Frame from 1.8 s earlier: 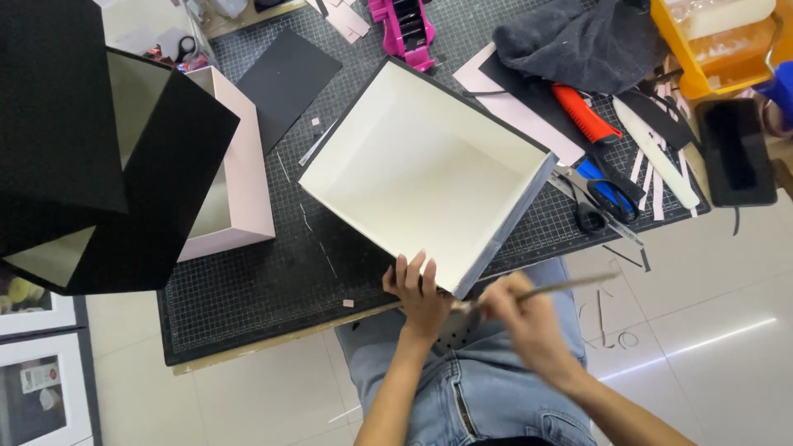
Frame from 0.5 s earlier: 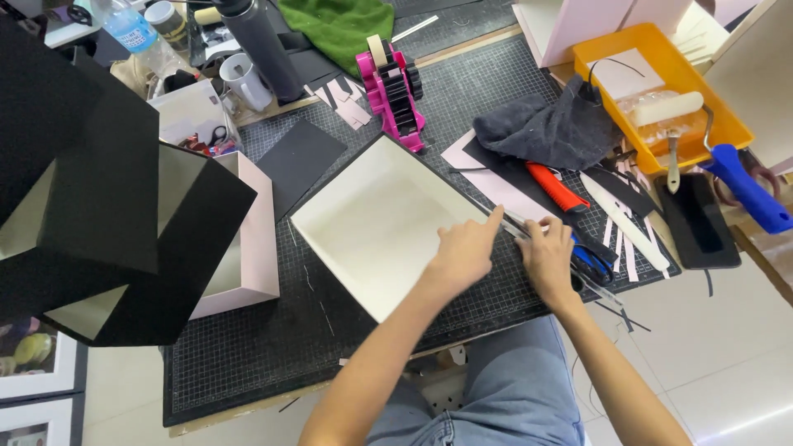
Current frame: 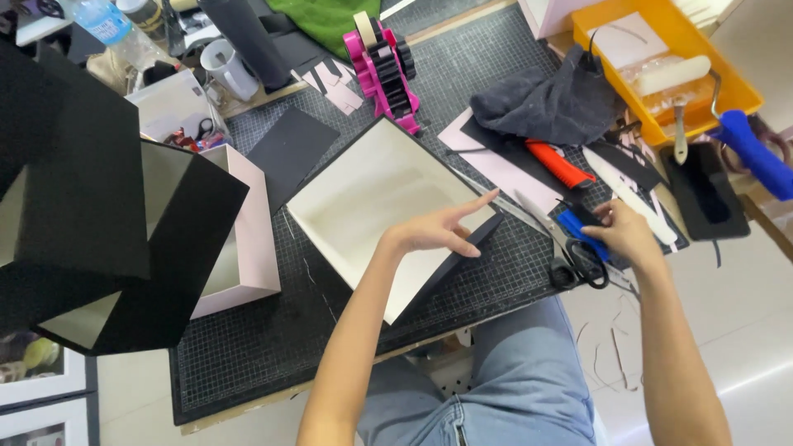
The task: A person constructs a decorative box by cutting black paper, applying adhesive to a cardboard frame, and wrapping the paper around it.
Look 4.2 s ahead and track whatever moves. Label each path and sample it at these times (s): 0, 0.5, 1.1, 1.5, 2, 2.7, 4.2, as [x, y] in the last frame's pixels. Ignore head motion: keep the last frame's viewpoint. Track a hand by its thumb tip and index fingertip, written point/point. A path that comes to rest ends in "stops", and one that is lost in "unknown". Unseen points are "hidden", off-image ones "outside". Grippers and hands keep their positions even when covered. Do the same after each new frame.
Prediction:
blue and black scraper: [584, 229] [512, 220] [491, 217] [594, 186] [607, 208] stops
left hand: [480, 257]/[499, 191] [485, 238]/[491, 189] [471, 190]/[487, 192] [474, 270]/[498, 211] [471, 285]/[499, 218] [472, 281]/[499, 217] [436, 296]/[442, 296]
right hand: [585, 228]/[598, 212] [508, 219]/[516, 190] [494, 227]/[492, 207] [598, 183]/[613, 165] [531, 267]/[514, 266] [495, 271]/[485, 262] [507, 253]/[499, 267]

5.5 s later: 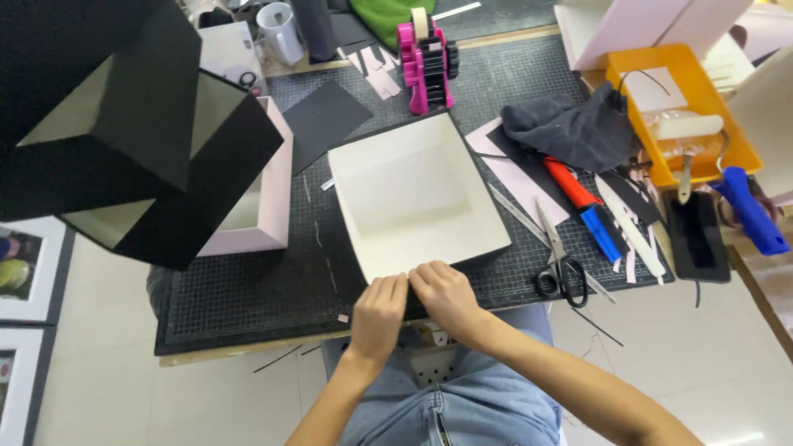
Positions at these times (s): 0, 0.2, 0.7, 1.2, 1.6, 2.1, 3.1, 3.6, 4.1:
black box with white interior: [418, 202] [419, 200] [419, 197] [414, 195] [411, 192] [409, 191] [414, 190] [412, 187] [398, 182]
blue and black scraper: [603, 230] [603, 230] [603, 230] [601, 158] [469, 233] [441, 272] [525, 167] [561, 206] [556, 214]
white bone folder: [629, 225] [629, 225] [629, 225] [629, 225] [629, 225] [629, 225] [629, 225] [629, 225] [629, 204]
left hand: [397, 283]/[400, 282] [375, 282]/[378, 289] [379, 289]/[385, 285] [427, 287]/[432, 293] [453, 302]/[440, 248] [446, 296]/[434, 252] [449, 287]/[455, 252] [403, 221]/[397, 177] [341, 134]/[342, 106]
right hand: [415, 280]/[416, 282] [426, 274]/[421, 284] [617, 235]/[626, 220] [620, 175]/[621, 145] [473, 246]/[475, 221] [434, 285]/[435, 258] [537, 168]/[531, 151] [583, 204]/[590, 193] [623, 231]/[625, 218]

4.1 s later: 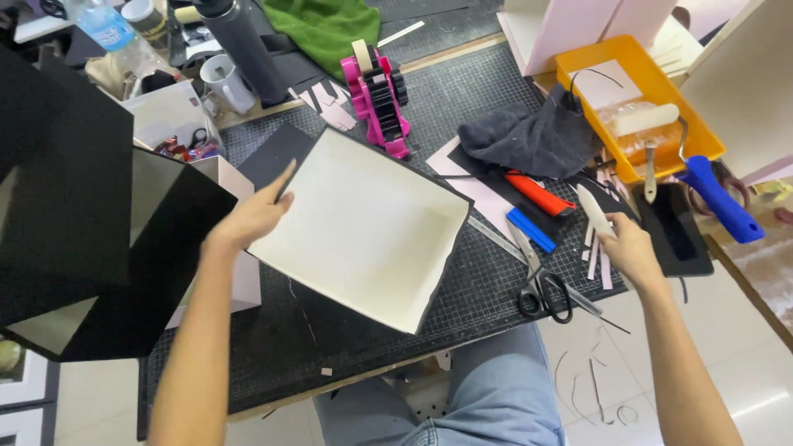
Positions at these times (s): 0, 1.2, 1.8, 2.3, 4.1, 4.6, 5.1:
black box with white interior: [362, 229] hidden hidden hidden [360, 246] hidden hidden
white bone folder: [598, 219] [430, 352] [431, 348] [449, 328] [468, 272] [448, 316] [430, 315]
right hand: [603, 238]/[604, 222] [424, 340]/[408, 321] [421, 338]/[417, 330] [439, 310]/[434, 301] [451, 257]/[451, 256] [435, 306]/[424, 294] [421, 311]/[411, 302]

